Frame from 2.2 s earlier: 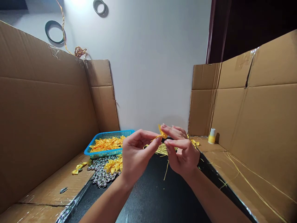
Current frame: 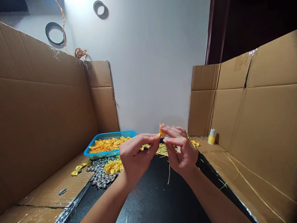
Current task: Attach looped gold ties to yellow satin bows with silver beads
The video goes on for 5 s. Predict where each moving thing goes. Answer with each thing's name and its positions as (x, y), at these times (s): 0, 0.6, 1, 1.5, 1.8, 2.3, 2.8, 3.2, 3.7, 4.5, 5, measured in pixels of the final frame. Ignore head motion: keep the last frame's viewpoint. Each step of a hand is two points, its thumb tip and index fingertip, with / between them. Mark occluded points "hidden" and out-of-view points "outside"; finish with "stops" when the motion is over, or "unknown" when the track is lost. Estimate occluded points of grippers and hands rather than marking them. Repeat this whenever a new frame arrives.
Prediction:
yellow satin bow: (161, 132) (161, 133) (163, 134) (170, 138) (167, 136) (163, 137) (161, 137) (160, 138) (165, 152) (163, 188) (161, 188)
thin gold tie: (169, 172) (170, 172) (172, 173) (169, 166) (166, 170) (163, 158) (163, 152) (164, 150) (180, 140) (162, 170) (166, 169)
left hand: (157, 139)/(159, 142) (159, 141)/(158, 142) (158, 143)/(161, 145) (163, 146)/(168, 148) (161, 143)/(166, 144) (162, 139)/(164, 141) (160, 136)/(161, 139) (161, 138)/(163, 141) (171, 152)/(172, 156) (162, 194)/(167, 197) (161, 192)/(166, 189)
right hand: (168, 141)/(165, 144) (169, 141)/(165, 144) (167, 143)/(164, 143) (167, 147)/(171, 134) (176, 134)/(171, 124) (163, 137)/(164, 137) (163, 135)/(162, 135) (163, 132)/(163, 135) (182, 115)/(184, 119) (158, 153)/(162, 152) (168, 152)/(169, 153)

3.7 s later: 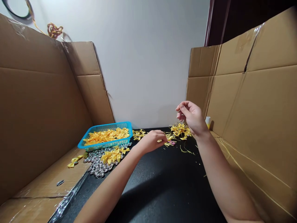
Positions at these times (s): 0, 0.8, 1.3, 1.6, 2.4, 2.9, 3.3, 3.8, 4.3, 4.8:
yellow satin bow: (160, 141) (159, 173) (157, 173) (159, 172) (164, 174) (164, 174) (167, 173) (166, 172) (167, 175) (168, 175)
thin gold tie: (175, 129) (158, 157) (162, 157) (163, 158) hidden hidden hidden hidden hidden hidden
pink thread snips: (171, 143) (171, 143) (171, 143) (171, 143) (171, 143) (166, 140) (166, 136) (174, 161) (171, 164) (170, 165)
left hand: (167, 140)/(167, 144) (158, 178)/(163, 181) (158, 177)/(162, 174) (160, 170)/(162, 173) (165, 167)/(167, 168) (164, 169)/(168, 172) (169, 176)/(170, 172) (169, 178)/(169, 167) stops
right hand: (178, 102)/(180, 107) (154, 142)/(158, 141) (164, 141)/(165, 141) (167, 148)/(168, 150) (168, 142)/(169, 140) (169, 140)/(171, 142) (170, 137)/(173, 137) (178, 168)/(181, 167) (173, 173)/(178, 171) (172, 173)/(178, 172)

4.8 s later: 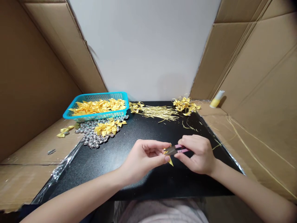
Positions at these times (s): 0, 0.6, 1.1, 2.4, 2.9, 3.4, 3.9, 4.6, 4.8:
yellow satin bow: (168, 155) (168, 154) (167, 154) (146, 96) (151, 108) (164, 150) (182, 141) (177, 143) (171, 139)
thin gold tie: hidden hidden hidden hidden hidden (167, 134) (176, 133) (187, 135) (180, 137)
pink thread snips: (175, 149) (175, 149) (175, 148) (166, 110) hidden hidden hidden (169, 114) (169, 114)
left hand: (172, 160)/(171, 147) (172, 159)/(171, 147) (172, 159)/(171, 145) (144, 97)/(148, 93) (148, 111)/(155, 98) (160, 148)/(165, 150) (161, 158)/(165, 152) (174, 160)/(180, 140) (168, 153)/(169, 134)
right hand: (174, 153)/(179, 151) (174, 150)/(180, 150) (173, 152)/(179, 149) (163, 111)/(162, 112) (156, 103)/(153, 101) (172, 105)/(170, 105) (171, 116)/(167, 119) (189, 124)/(182, 120) (185, 129)/(180, 125)

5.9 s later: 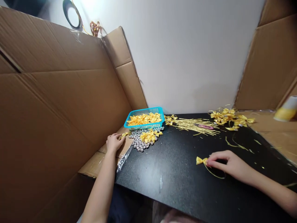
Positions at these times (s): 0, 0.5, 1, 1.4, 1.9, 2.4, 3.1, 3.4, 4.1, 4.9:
yellow satin bow: (202, 161) (202, 161) (202, 161) (202, 161) (202, 161) hidden hidden hidden (199, 146) (206, 161)
thin gold tie: (216, 176) (216, 172) (216, 171) (217, 172) hidden hidden hidden (200, 159) (198, 132) (204, 145)
silver bead: hidden hidden hidden (139, 150) (173, 152) (201, 156) (201, 157) (202, 157) (204, 160) (206, 164)
left hand: (124, 136)/(122, 136) (123, 136)/(121, 137) (122, 135)/(119, 134) (144, 151)/(143, 151) (174, 145)/(172, 148) (207, 162)/(204, 157) (203, 158)/(205, 157) (200, 153)/(199, 156) (199, 106)/(194, 110) (201, 163)/(206, 162)
right hand: (206, 161)/(206, 165) (211, 148)/(207, 146) (211, 147)/(207, 146) (211, 148)/(207, 146) (202, 158)/(204, 166) (205, 156)/(215, 169) (203, 158)/(206, 168) (203, 159)/(204, 164) (196, 117)/(194, 117) (200, 130)/(201, 132)

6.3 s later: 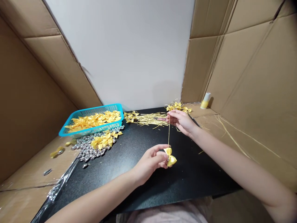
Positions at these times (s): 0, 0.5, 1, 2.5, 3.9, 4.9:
yellow satin bow: (170, 157) (164, 155) (167, 149) (148, 113) stops
thin gold tie: (169, 133) (171, 134) (179, 139) hidden hidden hidden
silver bead: (168, 159) (161, 157) (167, 152) hidden hidden hidden
left hand: (171, 155)/(171, 149) (166, 148)/(165, 153) (167, 150)/(163, 153) (144, 120)/(144, 118) stops
right hand: (166, 112)/(169, 113) (177, 111)/(179, 112) (188, 112)/(191, 119) (154, 119)/(159, 128) stops

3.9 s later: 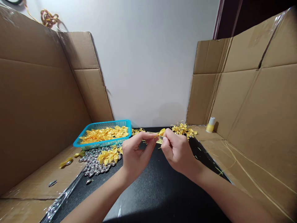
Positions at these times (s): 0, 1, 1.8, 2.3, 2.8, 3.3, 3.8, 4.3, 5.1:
yellow satin bow: (161, 133) (160, 133) (161, 133) (158, 134) (159, 133) (161, 139) (162, 144) (165, 148) (164, 142)
left hand: (155, 139)/(156, 138) (155, 139)/(157, 139) (155, 139)/(157, 138) (155, 142)/(159, 142) (157, 140)/(160, 140) (159, 147)/(162, 149) (162, 151)/(164, 155) (165, 155)/(168, 157) (163, 158)/(167, 154)
right hand: (164, 139)/(169, 147) (164, 139)/(169, 147) (164, 139)/(169, 147) (163, 139)/(168, 147) (165, 139)/(168, 147) (165, 147)/(170, 156) (166, 150)/(169, 160) (172, 151)/(176, 158) (169, 146)/(170, 152)

